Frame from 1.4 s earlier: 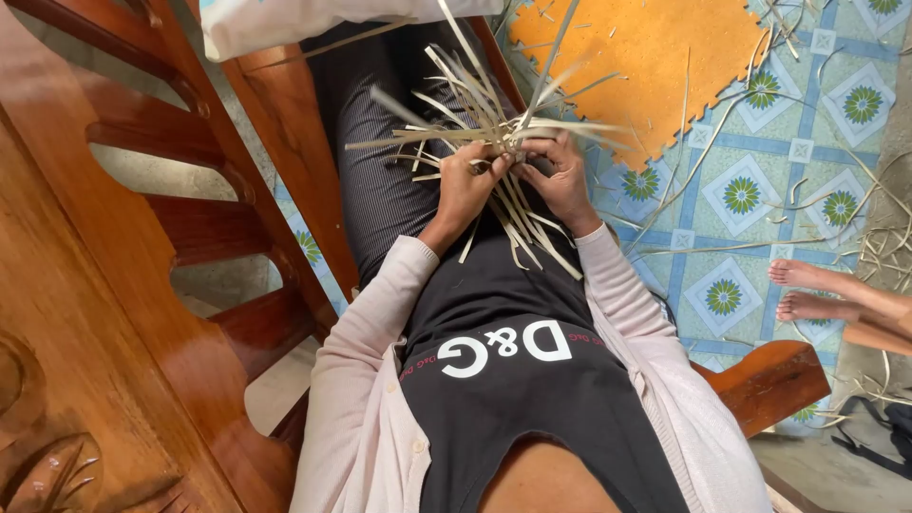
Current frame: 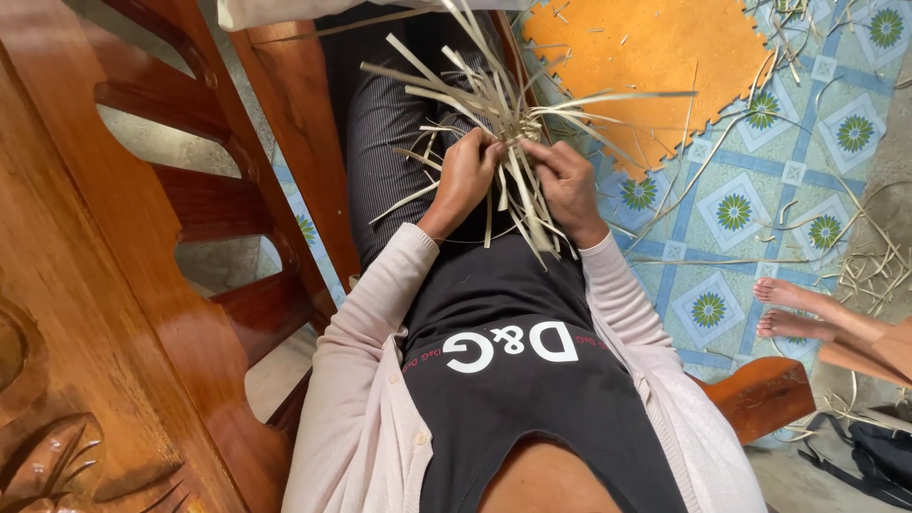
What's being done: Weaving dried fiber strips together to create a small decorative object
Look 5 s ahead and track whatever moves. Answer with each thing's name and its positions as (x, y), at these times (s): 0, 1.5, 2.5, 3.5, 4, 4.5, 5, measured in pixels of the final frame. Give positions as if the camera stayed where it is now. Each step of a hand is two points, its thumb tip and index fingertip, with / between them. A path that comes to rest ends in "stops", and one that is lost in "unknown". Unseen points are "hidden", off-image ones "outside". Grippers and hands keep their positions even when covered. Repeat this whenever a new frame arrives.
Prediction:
left hand: (506, 145)/(499, 149) (498, 145)/(498, 149) (511, 151)/(510, 146) (516, 151)/(513, 141) (525, 154)/(523, 145) (520, 150)/(517, 144) (521, 150)/(515, 153)
right hand: (533, 161)/(520, 140) (520, 178)/(527, 155) (510, 136)/(520, 132) (522, 154)/(519, 154) (513, 141)/(520, 133) (528, 166)/(518, 170) (525, 140)/(517, 144)

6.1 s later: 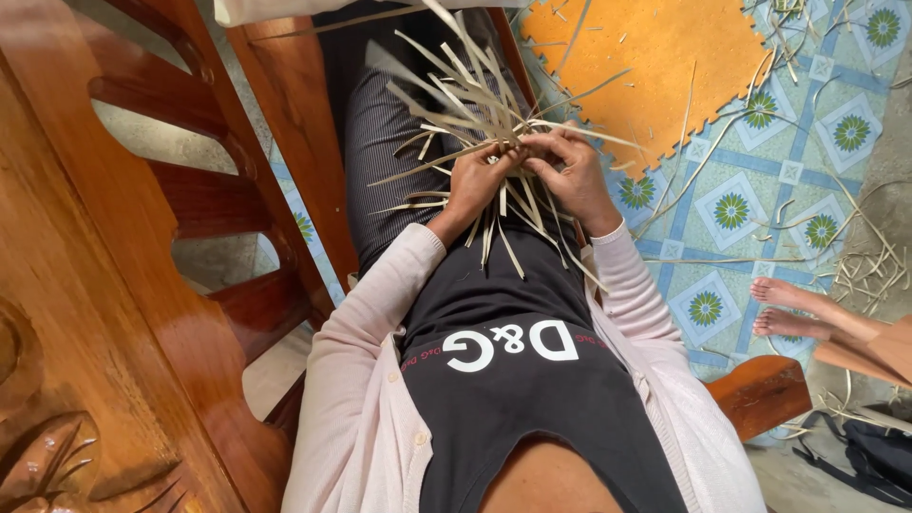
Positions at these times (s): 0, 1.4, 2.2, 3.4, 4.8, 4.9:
right hand: (521, 158)/(519, 133) (531, 157)/(526, 136) (525, 159)/(525, 132) (537, 157)/(521, 136) (521, 164)/(517, 160) (523, 146)/(519, 148)

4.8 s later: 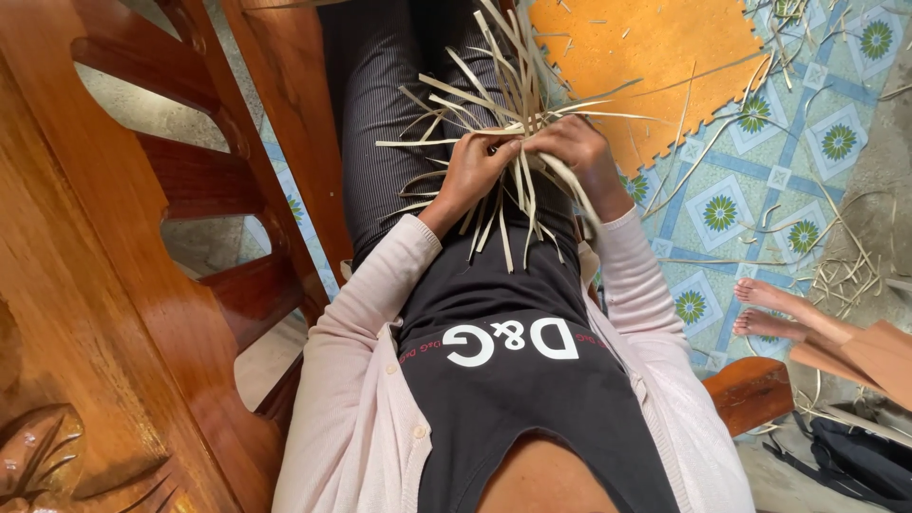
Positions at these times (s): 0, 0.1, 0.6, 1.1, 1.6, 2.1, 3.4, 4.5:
left hand: (525, 141)/(526, 136) (527, 146)/(529, 134) (529, 140)/(530, 140) (525, 142)/(524, 132) (531, 137)/(527, 139) (536, 139)/(529, 140) (527, 125)/(523, 154) (513, 144)/(503, 147)
right hand: (528, 153)/(523, 149) (530, 135)/(525, 136) (530, 163)/(527, 151) (526, 126)/(534, 117) (528, 158)/(524, 151) (534, 128)/(536, 126) (526, 157)/(522, 140) (545, 153)/(522, 132)

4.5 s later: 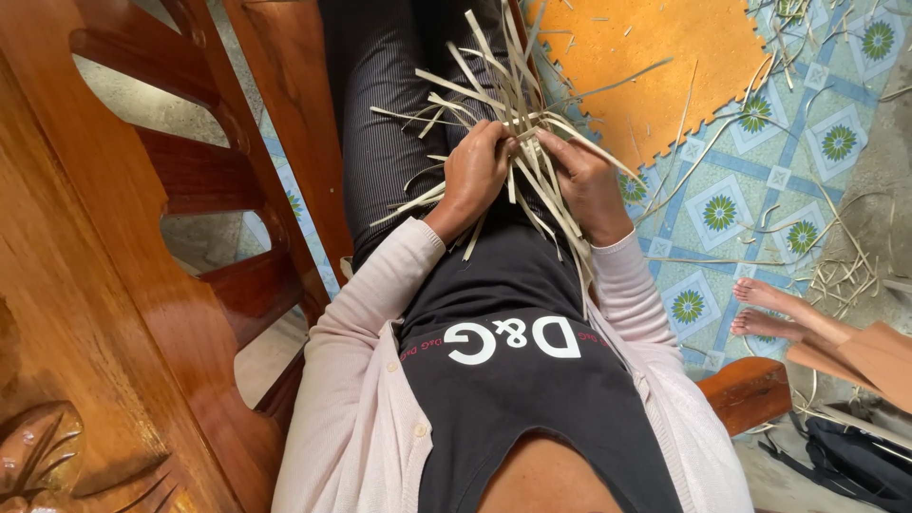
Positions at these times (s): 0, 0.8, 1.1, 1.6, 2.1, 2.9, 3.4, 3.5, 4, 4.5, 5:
small woven fiber piece with loose strips: (522, 131) (529, 132) (525, 132) (529, 135) (531, 130) (530, 133) (530, 131) (530, 133) (539, 122) (538, 140) (531, 126)
left hand: (518, 142)/(508, 145) (530, 149)/(527, 139) (526, 147)/(521, 147) (531, 143)/(532, 140) (530, 138)/(532, 127) (530, 139)/(529, 136) (533, 142)/(533, 138) (529, 143)/(529, 145) (532, 131)/(539, 135) (538, 149)/(540, 140) (527, 134)/(527, 124)
right hand: (550, 152)/(528, 130) (521, 134)/(538, 132) (521, 140)/(529, 139) (532, 142)/(533, 135) (527, 121)/(537, 119) (526, 168)/(522, 161) (544, 132)/(534, 130) (545, 148)/(539, 136) (542, 139)/(539, 133) (546, 137)/(539, 137) (532, 134)/(546, 129)

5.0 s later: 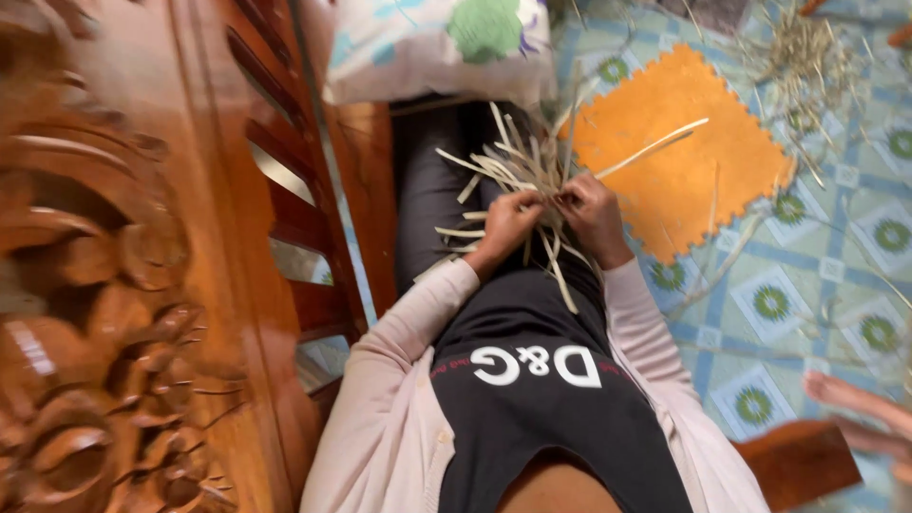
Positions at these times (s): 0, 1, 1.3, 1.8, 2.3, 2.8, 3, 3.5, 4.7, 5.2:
small woven fiber piece with loose strips: (549, 194) (549, 192) (547, 192) (547, 196) (544, 194) (537, 196) (528, 195) (528, 197) (538, 201) (538, 198)
left hand: (547, 203)/(547, 196) (553, 203)/(553, 199) (550, 203)/(549, 202) (550, 201)/(550, 204) (546, 199)/(541, 202) (529, 169)/(530, 176) (495, 140)/(503, 149) (509, 189)/(493, 173) (528, 208)/(528, 206) (531, 201)/(531, 205)
right hand: (548, 197)/(559, 193) (555, 191)/(560, 187) (561, 194)/(559, 186) (563, 219)/(555, 213) (550, 218)/(557, 192) (541, 216)/(551, 190) (539, 214)/(542, 189) (540, 220)/(534, 194) (544, 222)/(556, 184) (552, 214)/(543, 202)

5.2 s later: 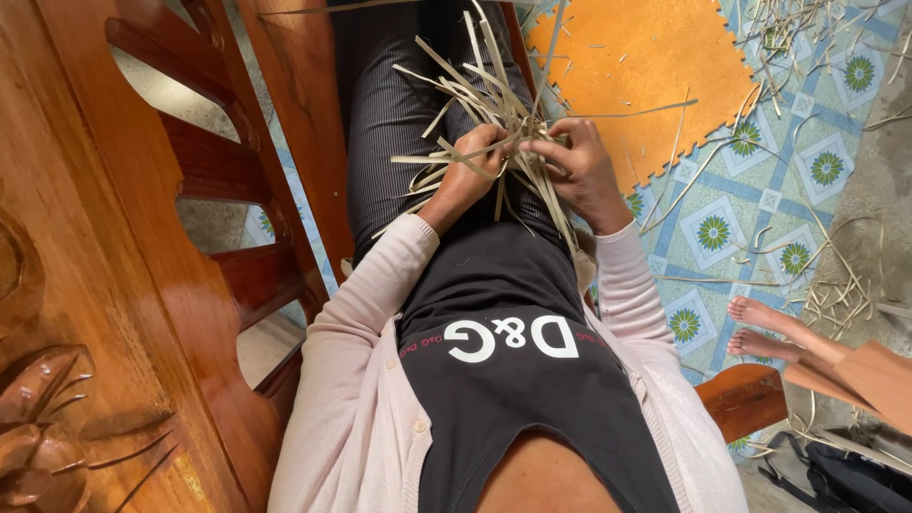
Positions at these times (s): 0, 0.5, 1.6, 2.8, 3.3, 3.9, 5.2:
small woven fiber piece with loose strips: (520, 140) (516, 141) (530, 63) (520, 39) (522, 31) (517, 35) (505, 58)
left hand: (511, 141)/(509, 146) (506, 142)/(508, 150) (508, 69)/(511, 75) (510, 40)/(504, 55) (518, 32)/(514, 45) (507, 44)/(502, 64) (494, 53)/(484, 68)
right hand: (535, 160)/(527, 147) (530, 108)/(530, 101) (532, 92)/(533, 83) (502, 80)/(506, 93) (500, 77)/(507, 89) (508, 76)/(507, 80) (515, 94)/(525, 91)

